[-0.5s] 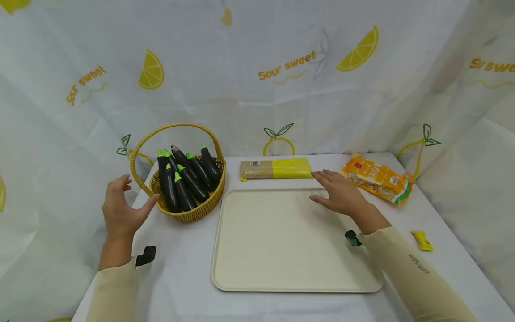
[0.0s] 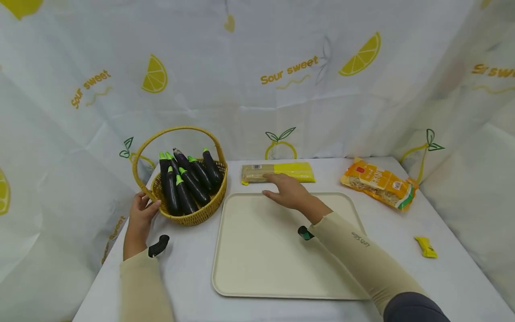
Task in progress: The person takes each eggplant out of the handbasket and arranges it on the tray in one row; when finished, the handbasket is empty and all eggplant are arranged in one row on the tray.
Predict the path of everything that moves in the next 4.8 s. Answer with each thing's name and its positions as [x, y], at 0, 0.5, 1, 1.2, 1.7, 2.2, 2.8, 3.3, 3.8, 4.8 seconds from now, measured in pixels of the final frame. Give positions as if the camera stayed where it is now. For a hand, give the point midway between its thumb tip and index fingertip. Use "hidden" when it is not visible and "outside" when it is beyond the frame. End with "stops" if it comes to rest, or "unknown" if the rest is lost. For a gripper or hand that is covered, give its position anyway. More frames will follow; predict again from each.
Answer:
dark eggplant with green stem: [212, 170] [212, 170] [208, 162] [205, 161] [215, 172] [234, 201] [232, 211] [230, 205] stops
dark eggplant with green stem: [196, 188] [196, 188] [196, 188] [196, 188] [196, 188] [196, 188] [196, 188] [196, 188] [190, 181] [211, 173]
right hand: [269, 186] [218, 171] [211, 164] [211, 161] [222, 170] [241, 198] [237, 210] [219, 187] [197, 183] [218, 169]

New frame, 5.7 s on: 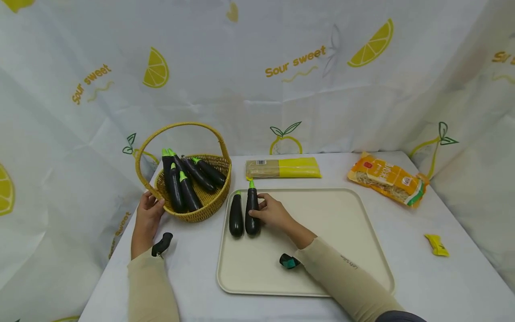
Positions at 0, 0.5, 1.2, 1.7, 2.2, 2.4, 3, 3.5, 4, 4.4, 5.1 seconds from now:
dark eggplant with green stem: [189, 192] [189, 192] [189, 192] [187, 189] [192, 182] [205, 179] [258, 196] [259, 213] [263, 213] [263, 212] [264, 207]
right hand: [259, 204] [257, 205] [203, 185] [194, 191] [197, 176] [211, 171] [263, 190] [266, 206] [269, 197] [225, 184] [185, 189]

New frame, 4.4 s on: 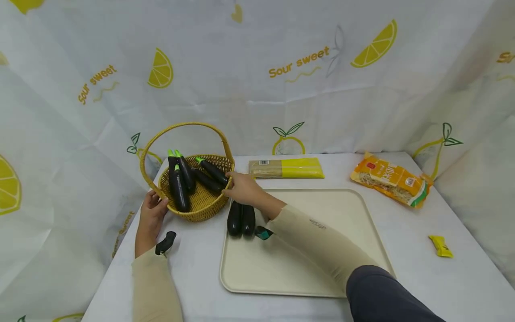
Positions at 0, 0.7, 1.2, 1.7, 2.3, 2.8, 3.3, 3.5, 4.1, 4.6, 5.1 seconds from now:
dark eggplant with green stem: [180, 190] [179, 185] [181, 185] [220, 178] [284, 202] [278, 212] [283, 214] stops
slender eggplant with pale purple stem: [208, 182] [208, 182] [208, 182] [208, 182] [208, 182] [208, 182] [208, 182] [208, 182] [202, 174] [200, 176] [208, 172]
right hand: [229, 184] [188, 188] [189, 187] [224, 177] [288, 199] [283, 209] [282, 192] [260, 181] [210, 179] [209, 185] [212, 173]

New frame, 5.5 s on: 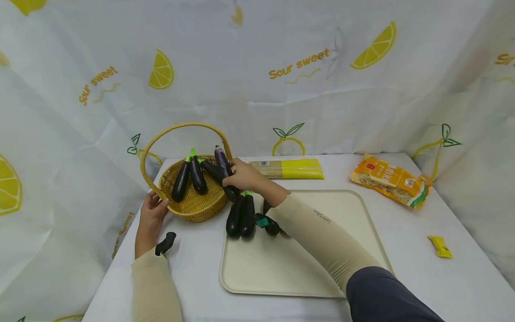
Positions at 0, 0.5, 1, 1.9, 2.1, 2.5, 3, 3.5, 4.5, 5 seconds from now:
slender eggplant with pale purple stem: [226, 174] [278, 182] [299, 207] [295, 215] [298, 216] [295, 218] [295, 207] stops
dark eggplant with green stem: [197, 174] [197, 174] [197, 174] [197, 174] [197, 174] [197, 174] [197, 174] [197, 174] [208, 172] [265, 179]
right hand: [232, 173] [281, 183] [305, 207] [300, 208] [301, 206] [298, 209] [291, 192] [214, 173] [211, 173] [269, 180]

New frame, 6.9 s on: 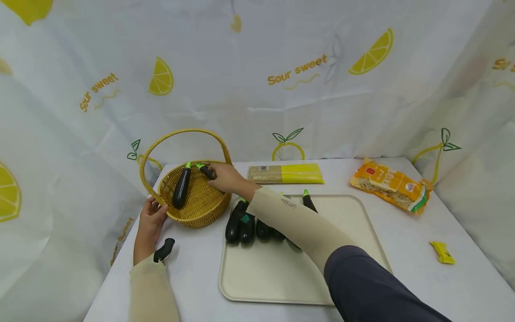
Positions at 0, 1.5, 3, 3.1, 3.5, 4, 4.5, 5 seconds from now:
dark eggplant with green stem: [208, 173] [288, 183] [330, 218] stops
dark eggplant with green stem: [182, 187] [182, 187] [182, 187] [182, 187] [182, 187] [173, 196] [236, 178] [350, 195]
right hand: [214, 177] [295, 178] [220, 178] [213, 179] [190, 183] [174, 195] [236, 175] [355, 192]

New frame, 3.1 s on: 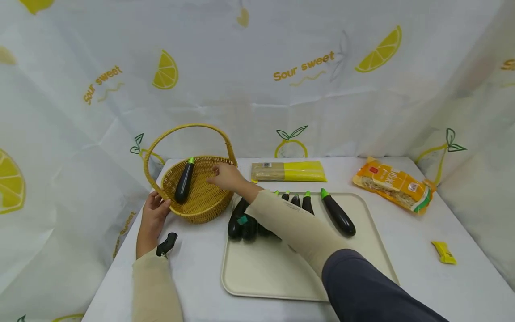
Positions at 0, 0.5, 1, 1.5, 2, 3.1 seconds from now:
dark eggplant with green stem: [184, 182] [185, 182] [175, 191] [239, 175] [353, 194] [342, 218]
left hand: [172, 194] [172, 194] [172, 193] [173, 194] [173, 195] [157, 189]
right hand: [216, 175] [193, 179] [177, 190] [239, 172] [358, 191] [347, 208]

